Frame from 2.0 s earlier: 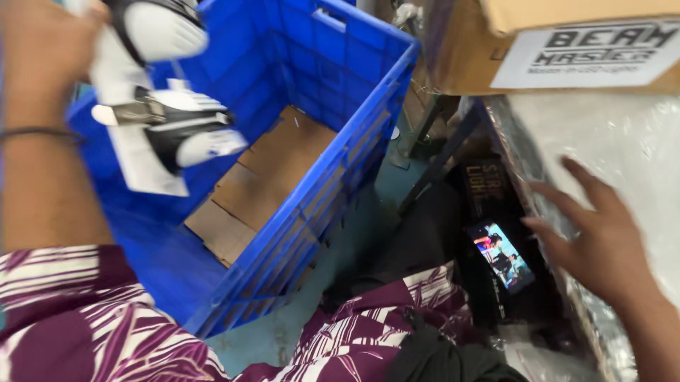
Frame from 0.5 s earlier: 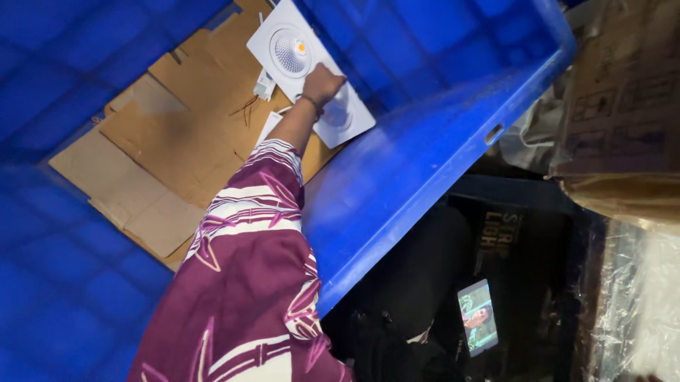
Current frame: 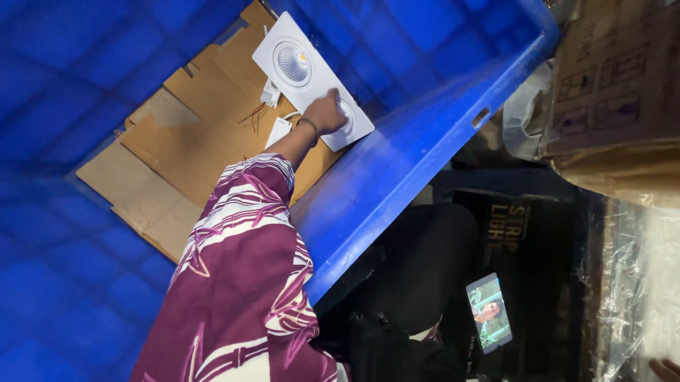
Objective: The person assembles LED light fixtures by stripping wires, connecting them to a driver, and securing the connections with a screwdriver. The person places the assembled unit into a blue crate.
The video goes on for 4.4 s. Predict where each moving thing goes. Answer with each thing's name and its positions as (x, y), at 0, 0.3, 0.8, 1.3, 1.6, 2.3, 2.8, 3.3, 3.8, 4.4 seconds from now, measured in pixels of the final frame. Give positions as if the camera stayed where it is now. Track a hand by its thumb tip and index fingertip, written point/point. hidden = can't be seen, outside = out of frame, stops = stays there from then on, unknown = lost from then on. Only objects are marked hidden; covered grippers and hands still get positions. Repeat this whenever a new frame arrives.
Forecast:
white twin LED fixture with drivers attached: (312, 83) (314, 84) (304, 107) stops
large blue plastic crate: (223, 159) (223, 159) (223, 159) (119, 181) (126, 170) (129, 139) (126, 147) (128, 151) (126, 149) (121, 144)
left hand: (353, 114)/(343, 79) (363, 128)/(352, 86) (391, 156)/(389, 103) (384, 177)/(366, 105) (380, 158)/(361, 134) (391, 143)/(344, 101) (388, 145)/(357, 125) (390, 148)/(360, 127) (393, 149)/(361, 121) (392, 154)/(358, 130)

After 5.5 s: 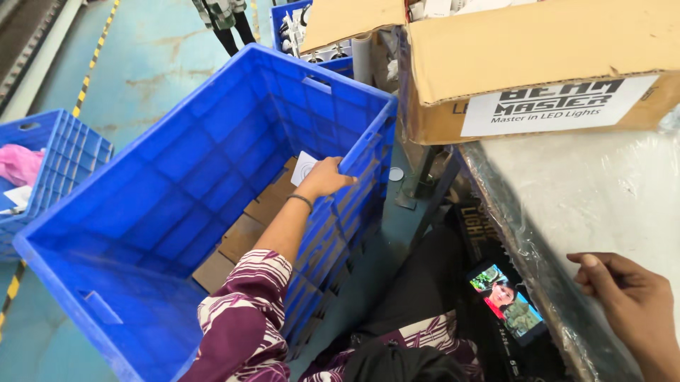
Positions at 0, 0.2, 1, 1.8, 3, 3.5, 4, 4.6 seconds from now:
large blue plastic crate: (218, 212) (220, 216) (225, 219) (229, 235) (453, 203) stops
white twin LED fixture with loose cables: hidden hidden hidden hidden outside outside outside (544, 252)
left hand: (361, 180)/(352, 167) (356, 181)/(355, 168) (356, 183)/(359, 145) (357, 169)/(354, 164) outside outside outside (540, 205)/(547, 216)
right hand: (587, 260)/(577, 260) (569, 258)/(562, 255) (557, 255)/(556, 255) (571, 257)/(568, 255) unknown

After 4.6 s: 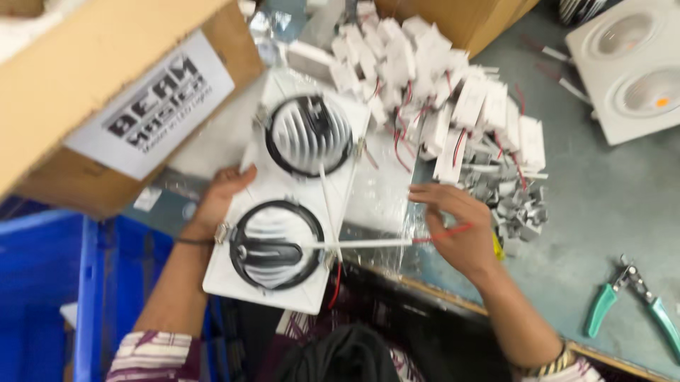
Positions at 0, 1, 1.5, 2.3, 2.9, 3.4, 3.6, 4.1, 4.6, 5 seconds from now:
white twin LED fixture with loose cables: (289, 191) (319, 198) (324, 190) (317, 194) stops
green-handled wire stripper: (631, 295) (631, 295) (631, 295) (631, 295) (631, 295) (631, 295) (660, 296) (460, 251) (453, 252) (454, 253)
left hand: (256, 165)/(270, 166) (299, 154)/(286, 145) (316, 214)/(319, 201) (392, 230)/(402, 220) (411, 231)/(411, 229) (411, 232)/(411, 228) (418, 227)/(422, 221) (429, 204)/(429, 205) (428, 215)/(427, 215) (428, 216)/(428, 216)
right hand: (430, 205)/(415, 195) (429, 201)/(424, 187) (353, 228)/(350, 210) (414, 233)/(412, 226) (516, 241)/(518, 233) (590, 317)/(651, 305) (633, 313)/outside (465, 295)/(445, 244) (462, 295)/(446, 239) (463, 295)/(451, 239)

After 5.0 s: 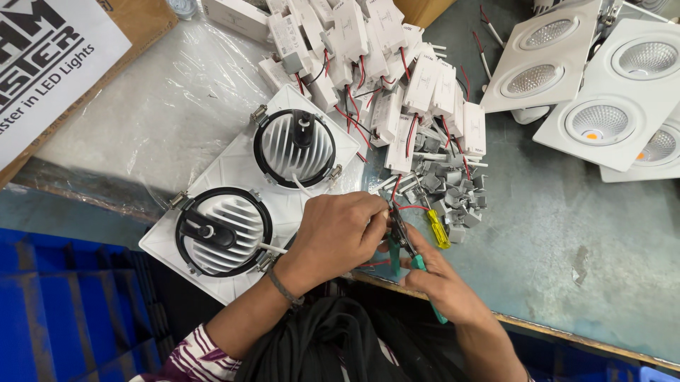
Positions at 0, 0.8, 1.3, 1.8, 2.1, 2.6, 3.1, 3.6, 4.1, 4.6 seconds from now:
green-handled wire stripper: (405, 247) (403, 251) (402, 250) (412, 248) (469, 288) (394, 317) (378, 297) (382, 294) (383, 292) (380, 297)
left hand: (383, 215)/(381, 213) (381, 215)/(379, 215) (382, 216)/(380, 216) (385, 210)/(387, 208) (364, 282)/(371, 266) (330, 261)/(335, 243) (356, 252)/(361, 244) (358, 257)/(360, 255) (367, 263)/(363, 267) (367, 269)/(363, 270)
right hand: (410, 282)/(398, 225) (407, 283)/(394, 226) (405, 280)/(389, 225) (416, 278)/(395, 220) (477, 318)/(447, 252) (402, 358)/(374, 289) (383, 341)/(361, 269) (387, 341)/(365, 271) (386, 341)/(369, 267) (377, 341)/(365, 270)

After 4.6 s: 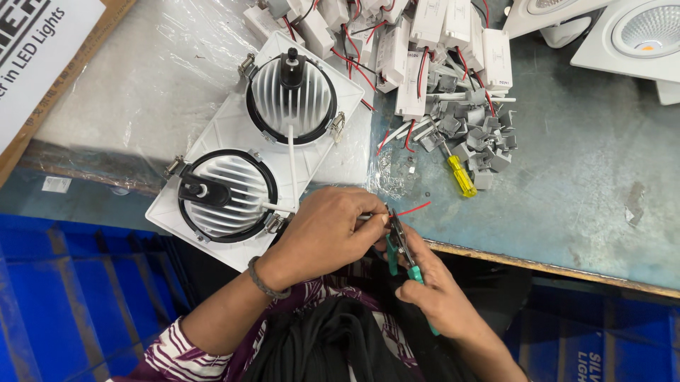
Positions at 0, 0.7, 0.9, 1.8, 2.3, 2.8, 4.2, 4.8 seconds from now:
green-handled wire stripper: (403, 250) (401, 250) (402, 247) (427, 252) (455, 222) (406, 203) (412, 196) (412, 197)
left hand: (384, 219)/(380, 222) (383, 220)/(379, 224) (382, 218)/(381, 220) (289, 239)/(302, 225) (393, 156)/(395, 141) (372, 156)/(378, 142) (382, 156)/(382, 147) (386, 150)/(385, 146)
right hand: (404, 295)/(385, 226) (404, 293)/(385, 229) (399, 283)/(383, 227) (429, 291)/(408, 222) (453, 258)/(433, 187) (415, 239)/(384, 178) (407, 227)/(392, 181) (407, 230)/(397, 190)

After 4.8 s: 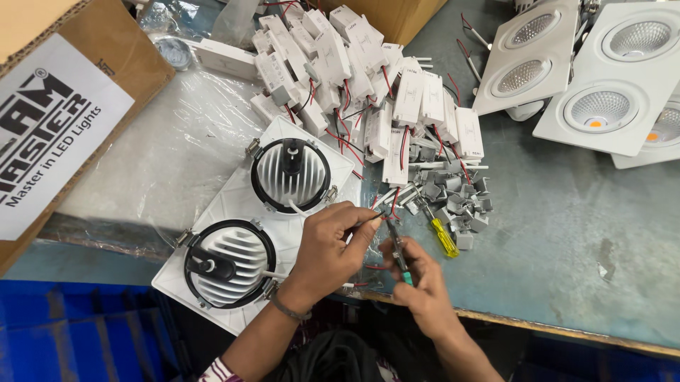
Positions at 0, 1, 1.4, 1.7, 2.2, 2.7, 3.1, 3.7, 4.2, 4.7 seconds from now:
green-handled wire stripper: (401, 258) (409, 263) (411, 258) (412, 260) (418, 260) (524, 257) (491, 302) (454, 302) (409, 295) (390, 301)
left hand: (374, 221)/(374, 217) (376, 224)/(378, 217) (377, 231)/(376, 232) (378, 232)/(373, 236) (380, 233)/(382, 229) (383, 228)/(385, 221) (346, 336)/(352, 316) (338, 291)/(331, 283) (341, 250)/(344, 229) (360, 277)/(361, 265)
right hand: (398, 290)/(387, 251) (417, 295)/(388, 247) (417, 292)/(387, 246) (419, 293)/(392, 253) (419, 294)/(404, 263) (519, 292)/(514, 233) (501, 313)/(472, 277) (474, 322)/(440, 272) (422, 308)/(392, 272) (382, 323)/(371, 287)

